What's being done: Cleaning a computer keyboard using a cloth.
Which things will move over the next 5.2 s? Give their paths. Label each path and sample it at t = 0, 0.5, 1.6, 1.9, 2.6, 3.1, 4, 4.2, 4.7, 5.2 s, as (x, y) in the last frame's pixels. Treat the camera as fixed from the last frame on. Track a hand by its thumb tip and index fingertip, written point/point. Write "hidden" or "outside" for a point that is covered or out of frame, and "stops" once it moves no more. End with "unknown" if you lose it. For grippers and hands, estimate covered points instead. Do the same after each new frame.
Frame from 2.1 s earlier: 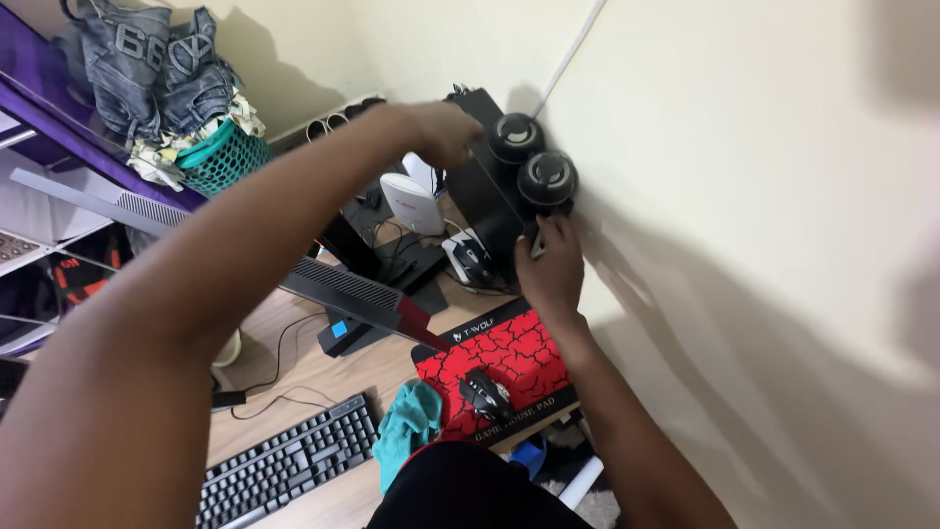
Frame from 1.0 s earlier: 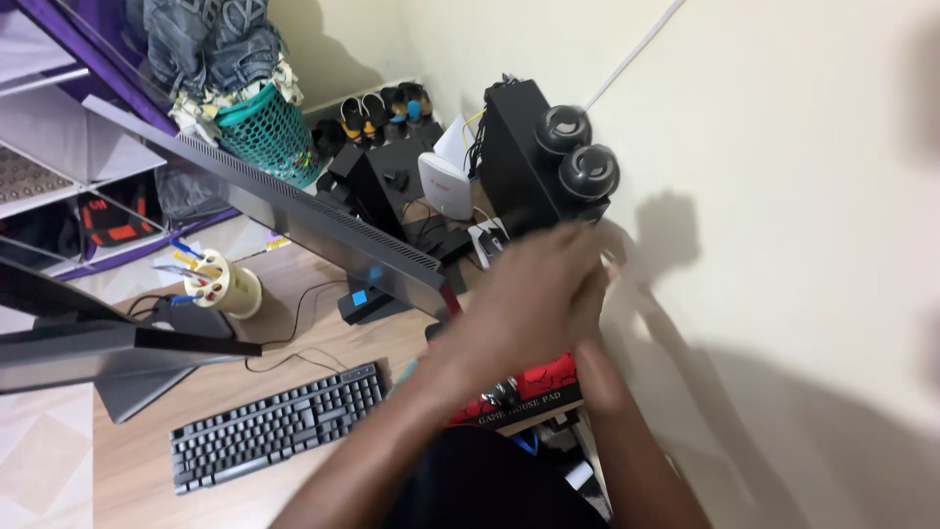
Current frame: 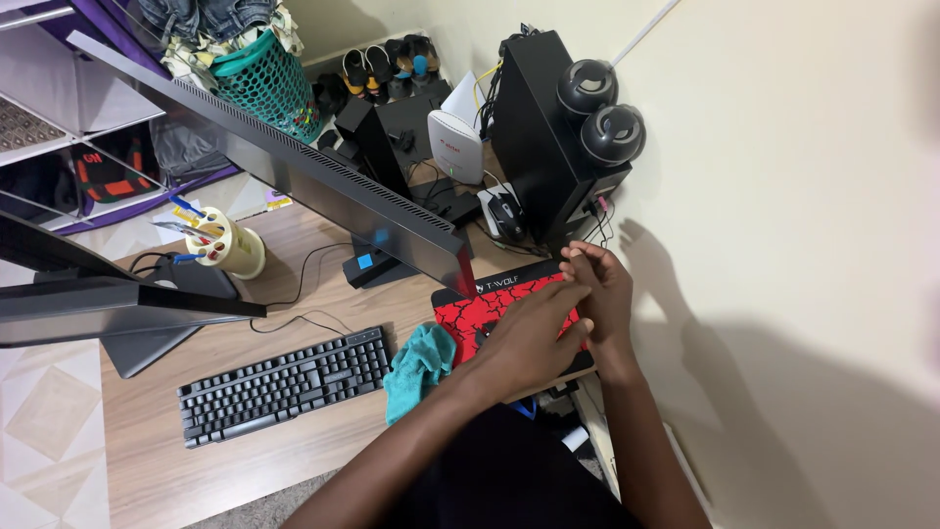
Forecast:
teal cleaning cloth: (419, 366) (419, 366) (416, 413) (423, 509) outside outside outside outside outside outside
left hand: (583, 327)/(590, 292) (602, 365)/(607, 329) (409, 439)/(414, 415) (415, 503)/(426, 486) outside outside outside outside outside outside
right hand: (575, 250)/(573, 245) (599, 289)/(596, 283) outside outside outside outside/(471, 528) outside outside outside outside

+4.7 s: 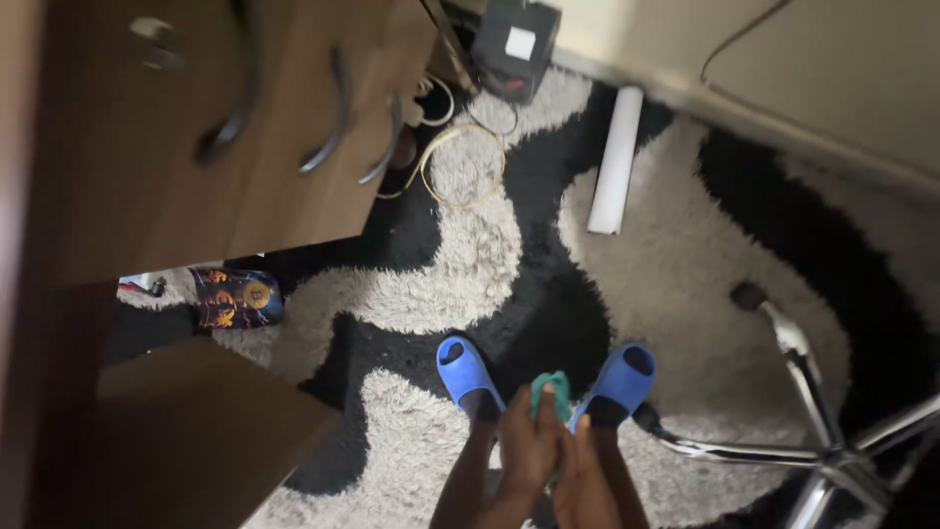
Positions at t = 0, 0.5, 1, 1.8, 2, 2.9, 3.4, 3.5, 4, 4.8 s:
teal cleaning cloth: (551, 395) (576, 437) outside hidden hidden outside outside outside outside outside
left hand: (546, 395)/(549, 403) outside unknown
right hand: (590, 419)/(556, 407) (670, 514)/(635, 499) unknown

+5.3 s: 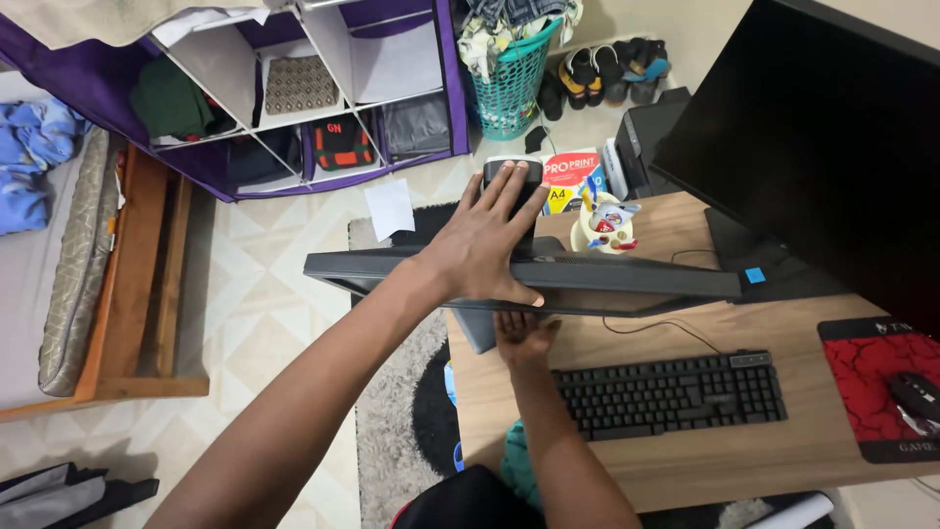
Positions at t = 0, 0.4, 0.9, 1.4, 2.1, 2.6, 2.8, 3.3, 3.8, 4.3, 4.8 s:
smaller dark grey monitor: (526, 282) (523, 282) (520, 280) (516, 278) (526, 265) (525, 266) (516, 271) (510, 276) (510, 287) (539, 261) (539, 261)
large black HP monitor: (815, 147) (815, 147) (815, 147) (815, 147) (815, 147) (815, 147) (815, 147) (815, 147) (815, 147) (815, 147) (832, 210)
left hand: (537, 304)/(547, 186) (544, 284)/(539, 170) (542, 268)/(530, 158) (541, 259)/(529, 153) (558, 245)/(513, 155) (559, 255)/(528, 159) (551, 267)/(542, 168) (551, 206)/(509, 172) (532, 222)/(510, 185) (817, 150)/(796, 103) outside
right hand: (561, 323)/(531, 313) (565, 327)/(528, 313) (570, 334)/(528, 321) (577, 341)/(530, 324) (588, 324)/(548, 309) (577, 325)/(545, 331) (569, 338)/(534, 333) (695, 359)/(678, 347) (749, 301)/(750, 287) (892, 357)/(812, 320) (871, 307)/(860, 279)

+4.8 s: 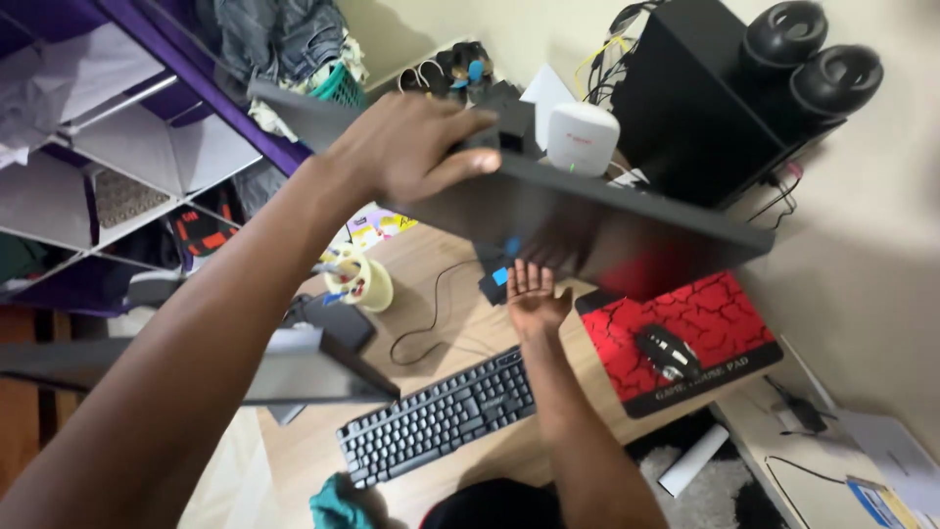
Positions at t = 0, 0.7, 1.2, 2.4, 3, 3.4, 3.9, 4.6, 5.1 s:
large black HP monitor: (529, 206) (512, 221) (529, 206) (556, 183) (545, 182) (537, 189) (525, 195) (440, 214) (440, 214)
left hand: (487, 160)/(484, 116) (507, 139)/(466, 124) (521, 97)/(479, 99) (614, 75)/(532, 122) (619, 71)/(539, 115) (618, 73)/(553, 116) (634, 95)/(593, 89) (606, 337)/(607, 326) (504, 315)/(490, 292)
right hand: (573, 288)/(547, 269) (562, 264)/(551, 255) (563, 269)/(549, 260) (616, 245)/(586, 239) (637, 240)/(602, 237) (516, 288)/(517, 288) (528, 279)/(530, 268) (625, 305)/(624, 288) (614, 291)/(615, 271)

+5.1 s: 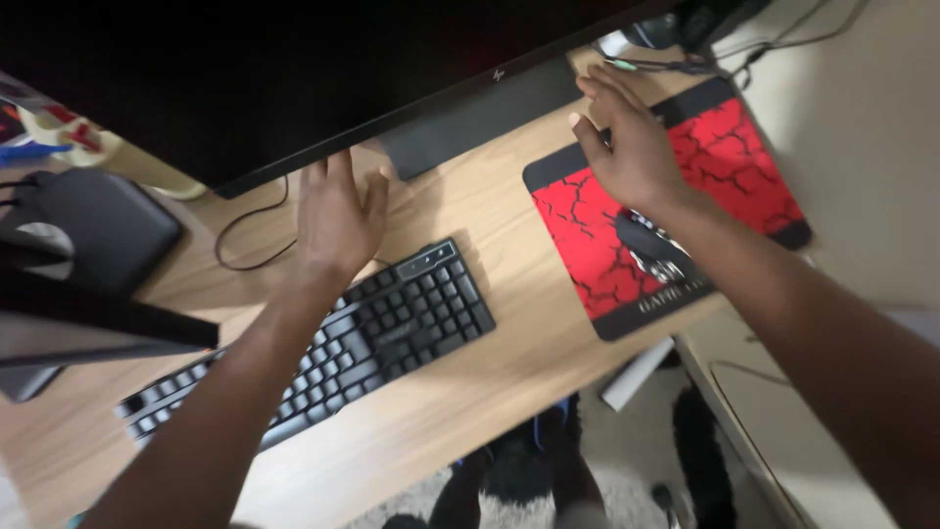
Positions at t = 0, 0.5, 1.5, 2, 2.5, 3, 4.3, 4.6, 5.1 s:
large black HP monitor: (308, 66) (310, 85) outside outside outside outside outside outside outside
black audio cable with green plug: (683, 66) (683, 66) (683, 66) (683, 66) (683, 66) (683, 66) (683, 66) (683, 66) (724, 69)
left hand: (376, 177)/(344, 129) (386, 118)/(368, 112) (383, 224)/(349, 190) unknown
right hand: (577, 123)/(580, 82) (518, 113)/(516, 71) (709, 222)/(678, 196) (801, 204)/(687, 184) (626, 43)/(525, 77) outside/(546, 36) (588, 108)/(537, 117) (604, 120)/(573, 121) (708, 57)/(702, 60)

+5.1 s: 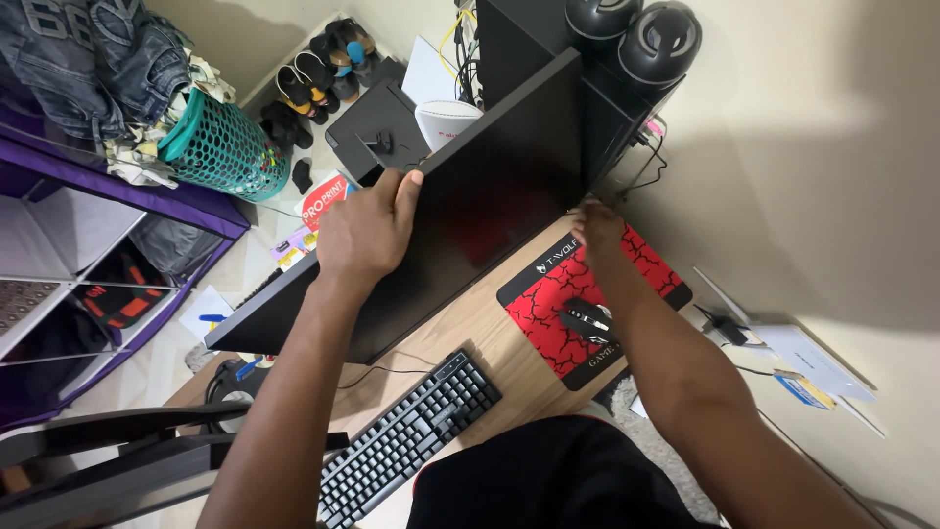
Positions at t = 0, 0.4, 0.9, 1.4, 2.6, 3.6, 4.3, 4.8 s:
large black HP monitor: (433, 223) (431, 223) (433, 225) (433, 220) (428, 226) (417, 233) (415, 277) (399, 298)
black audio cable with green plug: (608, 204) (631, 209) (645, 194) (634, 192) stops
left hand: (413, 179)/(401, 203) (415, 177)/(402, 202) (419, 179)/(406, 201) (422, 177)/(408, 199) (424, 181)/(402, 209) (305, 249)/(288, 236) (305, 321)/(250, 298) (401, 444)/(377, 420)
right hand: (595, 201)/(592, 204) (634, 213)/(632, 221) (649, 208)/(651, 209) (589, 224)/(583, 220) (557, 237)/(531, 243) (544, 220)/(532, 219) (386, 247)/(386, 195) (448, 398)/(444, 391)

